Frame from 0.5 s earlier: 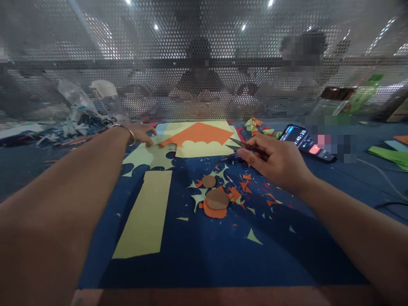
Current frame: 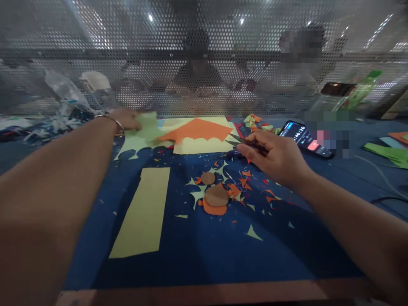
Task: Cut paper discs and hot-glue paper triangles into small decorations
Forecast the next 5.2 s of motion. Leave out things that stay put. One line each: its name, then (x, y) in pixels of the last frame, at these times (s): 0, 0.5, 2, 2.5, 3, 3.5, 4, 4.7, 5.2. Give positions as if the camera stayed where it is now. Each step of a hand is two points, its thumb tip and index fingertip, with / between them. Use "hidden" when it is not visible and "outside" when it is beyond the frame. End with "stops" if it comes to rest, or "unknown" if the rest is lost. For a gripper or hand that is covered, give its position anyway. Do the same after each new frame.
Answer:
light green paper sheet with cutouts: (163, 136) (186, 68) (214, 126) (183, 111) (117, 77) (181, 138) (180, 141) (182, 145) (182, 147)
small metal scissors: (241, 143) (262, 127) (267, 119) (230, 147) (213, 170) (211, 177) (212, 171) (214, 168) (218, 161)
small brown cardboard disc: (208, 178) (208, 178) (208, 178) (208, 178) (204, 172) (200, 165) (196, 156) stops
right hand: (238, 148)/(248, 153) (250, 134)/(262, 143) (249, 124)/(253, 126) (220, 158)/(227, 156) (213, 176)/(213, 174) (217, 171)/(206, 168) (214, 178)/(205, 164) (209, 176)/(209, 163) (211, 170)/(214, 157)

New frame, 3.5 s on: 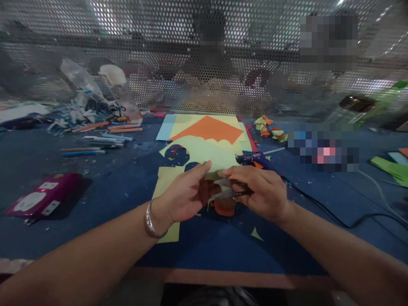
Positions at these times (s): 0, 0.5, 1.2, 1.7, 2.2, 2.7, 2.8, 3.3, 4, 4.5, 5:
light green paper sheet with cutouts: (205, 153) (203, 155) (204, 157) (203, 159) (203, 157) (203, 156) (203, 155) (202, 161) (204, 154) (201, 152) (204, 153)
small metal scissors: (228, 189) (229, 182) (231, 180) (236, 175) (241, 163) (243, 163) (242, 161) (240, 162) (240, 176) (237, 172) (239, 173)
left hand: (215, 164)/(218, 172) (218, 174)/(201, 176) (218, 177)/(221, 176) (222, 174)/(220, 175) (222, 168)/(217, 175) (226, 173)/(222, 183) (227, 173)/(231, 180) (223, 169)/(226, 168) (221, 168)/(218, 180) (223, 172)/(217, 189) (227, 171)/(221, 186)
right hand: (234, 183)/(226, 181) (229, 187)/(224, 177) (226, 186)/(228, 176) (228, 181)/(233, 171) (231, 171)/(238, 168) (233, 173)/(239, 170) (234, 173)/(239, 171) (233, 171)/(239, 171) (239, 170)/(242, 184) (239, 171)/(246, 187) (239, 170)/(245, 186)

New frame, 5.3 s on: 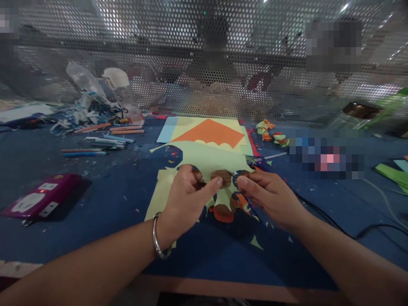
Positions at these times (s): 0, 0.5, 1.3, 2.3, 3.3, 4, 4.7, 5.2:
light green paper sheet with cutouts: (209, 157) (212, 158) (209, 156) (219, 161) (221, 165) (225, 164) (220, 166) (221, 164)
small metal scissors: (237, 180) (235, 182) (240, 183) (240, 189) (237, 188) (240, 185) (240, 188) (239, 185)
small brown cardboard disc: (221, 178) (219, 179) (213, 176) (224, 190) (223, 194) (220, 184) stops
left hand: (221, 177)/(209, 173) (223, 176)/(208, 165) (218, 174)/(206, 157) (232, 191)/(214, 174) (233, 198)/(226, 188) (228, 182)/(215, 185) (228, 182)/(221, 181) (227, 182)/(221, 180)
right hand: (238, 178)/(246, 196) (236, 179)/(239, 192) (240, 180)/(249, 197) (238, 187)/(251, 205) (232, 198)/(239, 197) (244, 180)/(240, 193) (241, 183)/(249, 201) (241, 185)/(253, 203)

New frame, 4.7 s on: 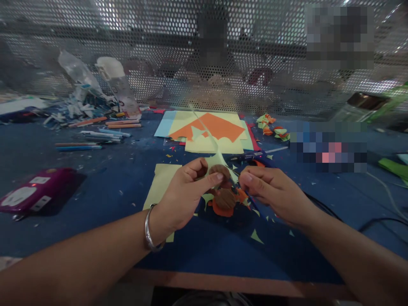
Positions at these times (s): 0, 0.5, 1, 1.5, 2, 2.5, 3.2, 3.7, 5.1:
light green paper sheet with cutouts: (218, 157) (220, 154) (228, 158) (229, 159) (228, 156) (228, 152) stops
small brown cardboard disc: (219, 175) (220, 175) (224, 179) (222, 179) (222, 179) (222, 181) stops
left hand: (227, 174)/(219, 173) (226, 174)/(220, 172) (231, 179)/(222, 179) (229, 180)/(222, 181) (230, 183)/(223, 181) (227, 186)/(223, 186) (229, 187)/(226, 189) (230, 189)/(224, 186) (233, 185)/(235, 180)
right hand: (240, 174)/(249, 194) (241, 176)/(253, 195) (241, 177)/(256, 195) (239, 175)/(260, 195) (240, 177)/(260, 194) (240, 180)/(254, 196) (241, 182)/(255, 197) (240, 182)/(252, 197) (240, 180)/(251, 195)

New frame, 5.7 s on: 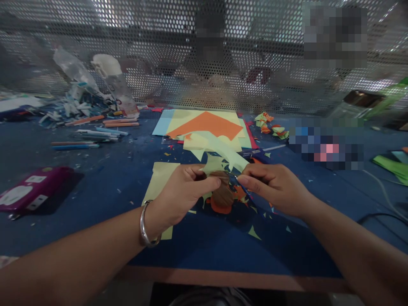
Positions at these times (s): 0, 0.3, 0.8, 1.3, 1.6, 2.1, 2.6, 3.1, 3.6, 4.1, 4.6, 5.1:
small brown cardboard disc: (219, 179) (218, 178) (218, 179) (218, 181) (218, 182) (214, 174) (222, 178) (213, 166) (213, 166) (220, 176) (222, 178) (223, 179)
left hand: (225, 183)/(230, 176) (223, 181)/(227, 183) (225, 182)/(226, 184) (221, 183)/(219, 191) (219, 185)/(218, 192) (219, 179)/(218, 180) (229, 180)/(222, 181) (219, 165)/(216, 167) (218, 166)/(217, 168) (228, 177)/(225, 182) (231, 180)/(226, 187) (230, 180)/(228, 185)
right hand: (237, 179)/(248, 193) (238, 180)/(250, 193) (236, 178)/(249, 192) (235, 181)/(247, 194) (235, 181)/(248, 194) (236, 179)/(245, 190) (227, 183)/(238, 189) (235, 174)/(241, 191) (237, 173)/(243, 191) (236, 177)/(242, 194) (235, 177)/(247, 196) (236, 176)/(250, 196)

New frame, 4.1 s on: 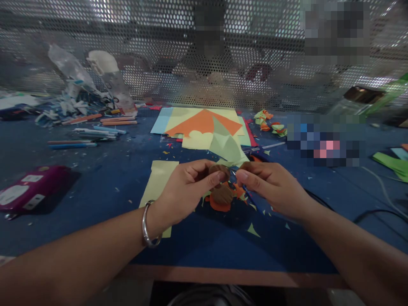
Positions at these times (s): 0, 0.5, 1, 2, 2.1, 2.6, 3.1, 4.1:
small brown cardboard disc: (219, 173) (221, 175) (222, 176) (220, 175) (219, 175) (220, 176) (221, 177) (223, 180)
left hand: (226, 175)/(224, 180) (229, 177)/(224, 185) (229, 177)/(227, 183) (229, 176)/(223, 185) (228, 176)/(220, 188) (227, 176)/(221, 188) (230, 178)/(222, 190) (233, 182)/(227, 195)
right hand: (235, 174)/(241, 191) (234, 174)/(246, 193) (234, 173)/(249, 193) (236, 173)/(248, 190) (237, 173)/(250, 190) (237, 173)/(264, 191) (237, 174)/(264, 191) (237, 179)/(248, 193)

